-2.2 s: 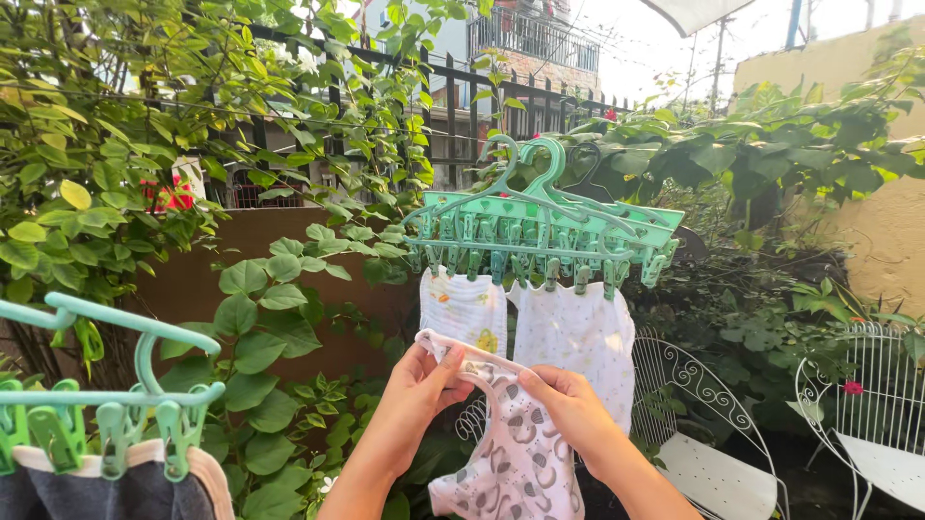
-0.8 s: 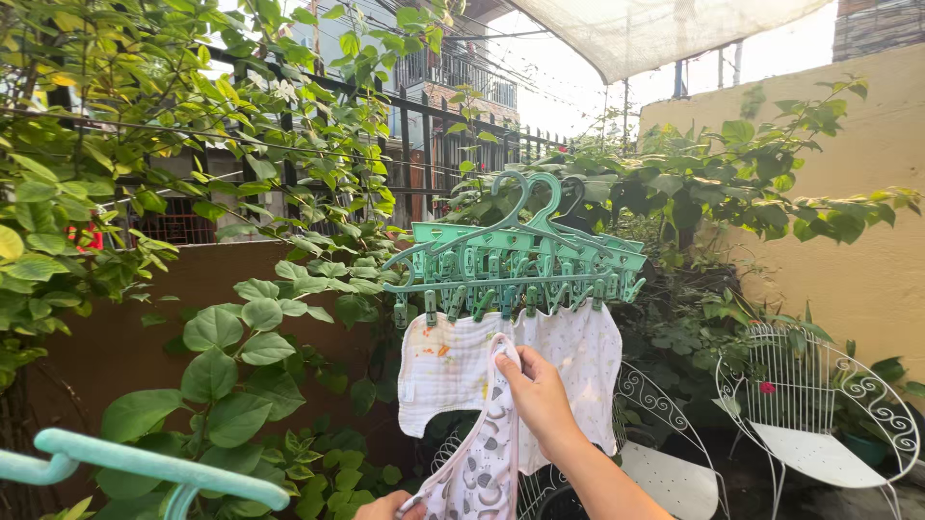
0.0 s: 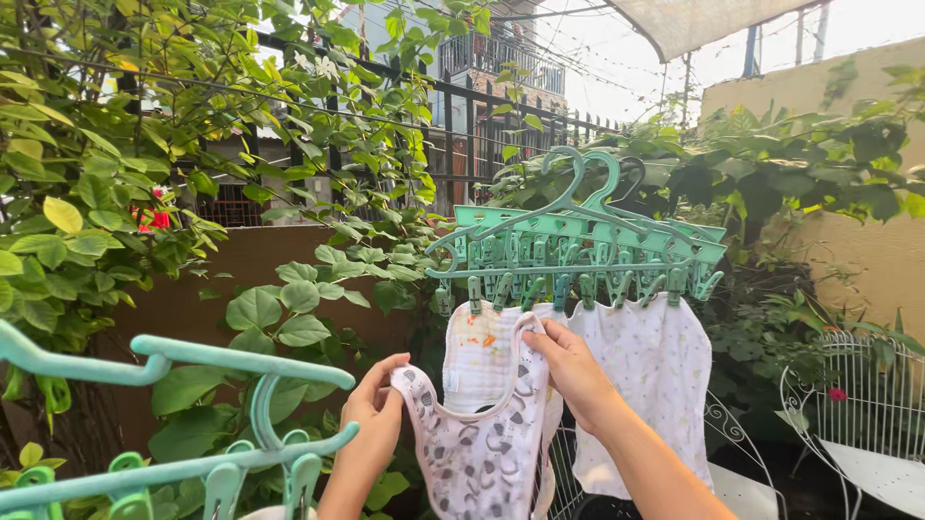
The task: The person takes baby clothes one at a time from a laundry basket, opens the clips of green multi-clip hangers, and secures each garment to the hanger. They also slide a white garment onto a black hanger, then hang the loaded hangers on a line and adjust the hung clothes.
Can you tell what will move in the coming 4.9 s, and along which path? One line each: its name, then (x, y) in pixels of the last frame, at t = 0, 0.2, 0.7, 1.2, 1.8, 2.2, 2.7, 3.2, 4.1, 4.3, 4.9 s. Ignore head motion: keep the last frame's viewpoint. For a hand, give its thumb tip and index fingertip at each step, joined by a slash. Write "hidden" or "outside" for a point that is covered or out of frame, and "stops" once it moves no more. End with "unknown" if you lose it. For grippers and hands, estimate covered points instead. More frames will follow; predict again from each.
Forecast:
pink bib with grey pattern: (477, 455) (456, 462) (454, 423) (473, 421) (442, 421) (459, 427) (490, 436) (471, 449) (488, 426) (480, 443) (502, 437)
teal clip hanger with white baby clothes: (556, 256) (556, 256) (556, 256) (556, 256) (600, 263) (608, 257) (613, 258) (609, 254) (602, 258) stops
left hand: (399, 384)/(406, 362) (399, 346)/(411, 330) (428, 338)/(420, 324) (459, 350)/(455, 339) (455, 339)/(453, 338) (461, 328)/(460, 326) (489, 332)/(482, 329) (473, 346)/(471, 342) (459, 333)/(460, 325) (463, 325)/(462, 318) (478, 408)/(483, 409)
right hand: (526, 336)/(514, 335) (499, 345)/(487, 343) (462, 338)/(454, 342) (461, 346)/(458, 338) (508, 280)/(512, 253) (458, 304)/(490, 273) (466, 311)/(502, 311) (481, 314)/(492, 300) (474, 309)/(486, 302) (476, 312)/(488, 298) (496, 322)/(516, 307)

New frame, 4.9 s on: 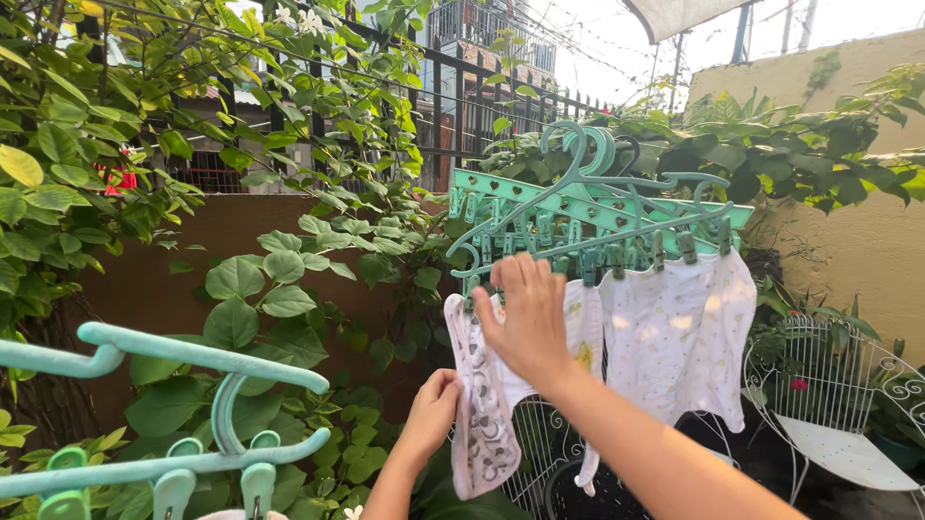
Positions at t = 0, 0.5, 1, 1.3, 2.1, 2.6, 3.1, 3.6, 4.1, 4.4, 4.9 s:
pink bib with grey pattern: (481, 412) (451, 398) (465, 396) (482, 379) (389, 324) (254, 416) outside hidden hidden hidden hidden
teal clip hanger with white baby clothes: (585, 231) (585, 231) (585, 231) (583, 235) (451, 243) (178, 288) (123, 282) (233, 244) stops
teal clip hanger with dark shorts: (101, 455) (101, 455) (101, 455) (101, 455) (101, 455) outside hidden outside hidden hidden hidden
left hand: (458, 383)/(464, 384) (388, 352)/(392, 357) (421, 374)/(417, 371) (468, 323)/(467, 319) (306, 130)/(289, 133) outside outside outside outside outside outside
right hand: (479, 299)/(500, 284) (487, 354)/(496, 350) (511, 398)/(517, 362) (614, 288)/(626, 257) (569, 223)/(557, 226) (361, 276)/(343, 259) (349, 289)/(350, 264) outside outside outside outside

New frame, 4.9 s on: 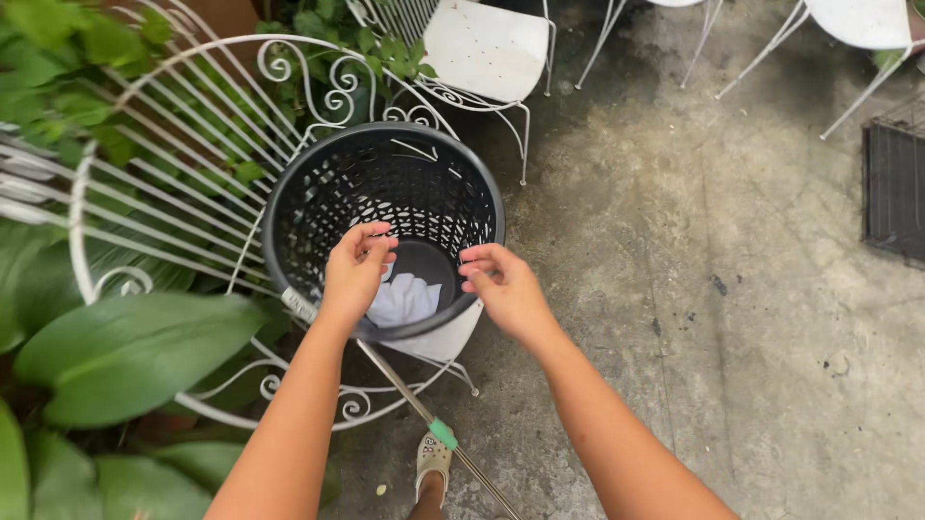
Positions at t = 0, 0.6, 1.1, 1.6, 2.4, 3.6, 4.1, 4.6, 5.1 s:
white cloth: (403, 299) (403, 299) (398, 302) (423, 202) hidden hidden hidden hidden hidden
left hand: (383, 241)/(387, 228) (413, 263)/(410, 249) (396, 325)/(395, 309) (429, 188)/(438, 171) outside unknown
right hand: (472, 273)/(464, 257) (423, 242)/(412, 227) (423, 264)/(420, 248) (448, 198)/(433, 144) unknown

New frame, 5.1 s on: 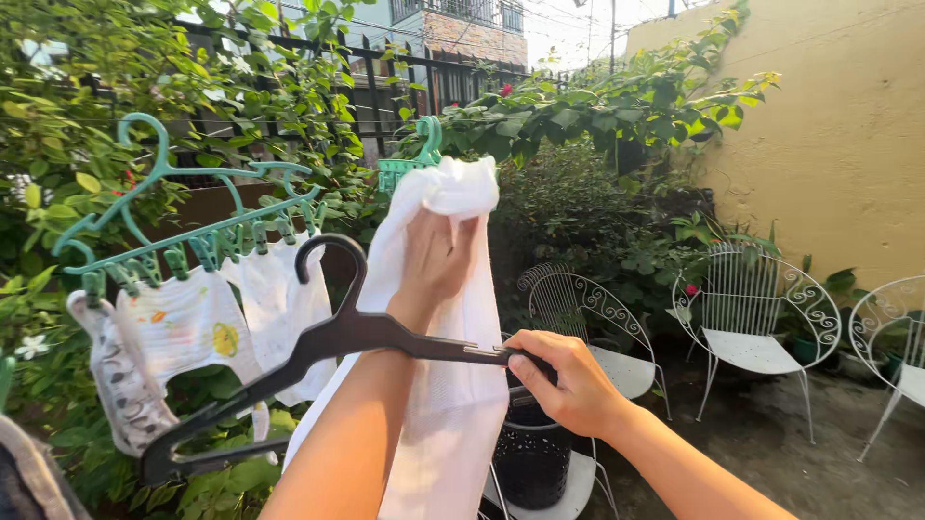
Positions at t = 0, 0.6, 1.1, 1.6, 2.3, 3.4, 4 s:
white cloth: (448, 361) (418, 475) outside outside outside hidden hidden
black plastic hanger: (347, 332) (365, 265) (272, 430) (236, 408) outside hidden hidden
left hand: (465, 226)/(460, 204) (354, 403)/(316, 378) (190, 498)/(147, 515) outside outside unknown
right hand: (514, 360)/(511, 356) (496, 338)/(484, 351) (452, 439)/(441, 425) (434, 441)/(419, 442) outside outside unknown

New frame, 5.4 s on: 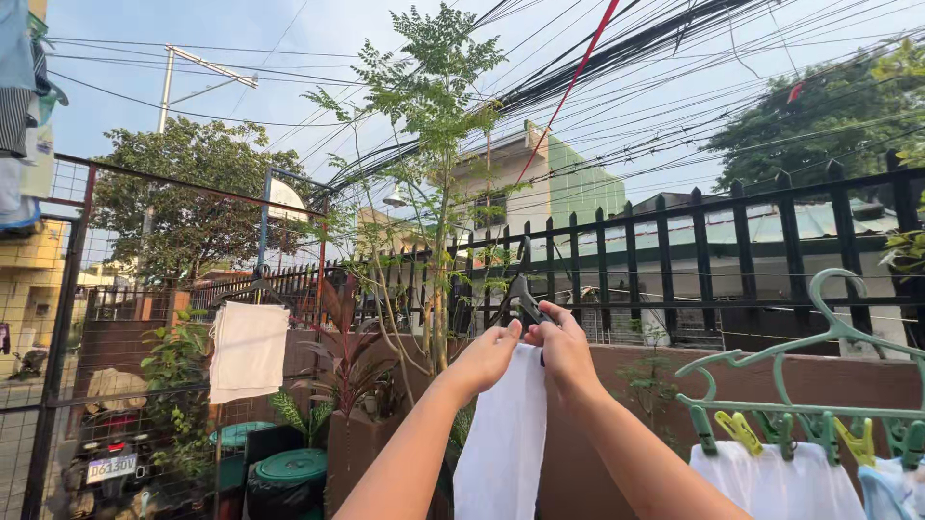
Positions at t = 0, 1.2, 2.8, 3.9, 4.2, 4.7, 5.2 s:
white cloth: (502, 441) (308, 383) (313, 341) hidden hidden hidden hidden
black plastic hanger: (520, 289) (356, 304) (336, 286) hidden hidden hidden hidden
black hanger with white cloth: (250, 335) (250, 335) (266, 316) hidden hidden hidden hidden
pale green clip hanger with white shorts and printed onesie: (824, 397) (824, 397) (824, 397) (824, 397) (824, 397) outside outside
left hand: (521, 320)/(518, 340) (290, 338)/(289, 326) (296, 304)/(297, 304) (390, 285)/(393, 277) (507, 334)/(520, 313) (902, 375)/outside (909, 406)/outside
right hand: (544, 326)/(542, 304) (341, 322)/(354, 303) (340, 312)/(344, 300) (374, 407)/(402, 379) (482, 470)/(523, 431) outside outside

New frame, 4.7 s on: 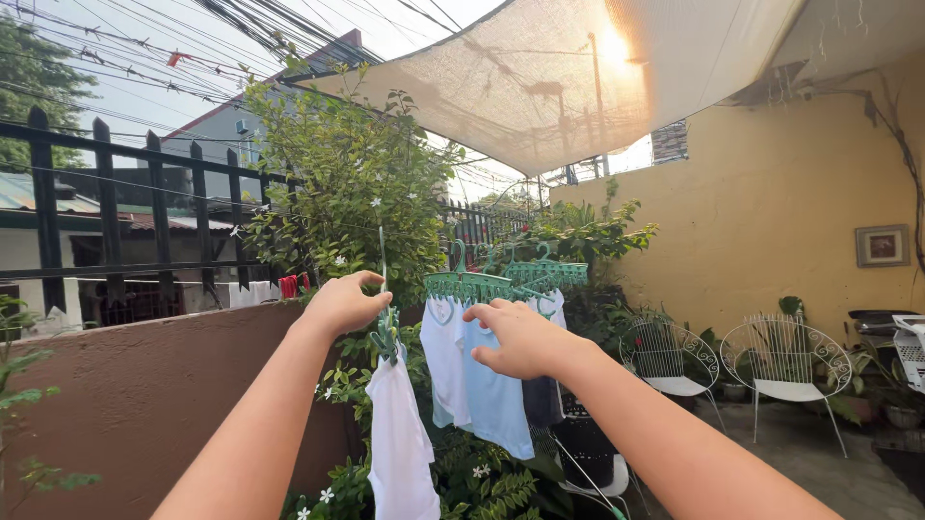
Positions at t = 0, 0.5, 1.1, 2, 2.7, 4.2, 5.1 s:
green clip hanger with blue and white onesies: (465, 283) (468, 285) (453, 287) (172, 277) hidden hidden outside
left hand: (388, 301)/(376, 281) (359, 324)/(368, 311) (285, 307)/(304, 297) unknown
right hand: (481, 356)/(469, 320) (486, 314)/(483, 277) (469, 297)/(470, 288) (125, 227)/(127, 233) unknown

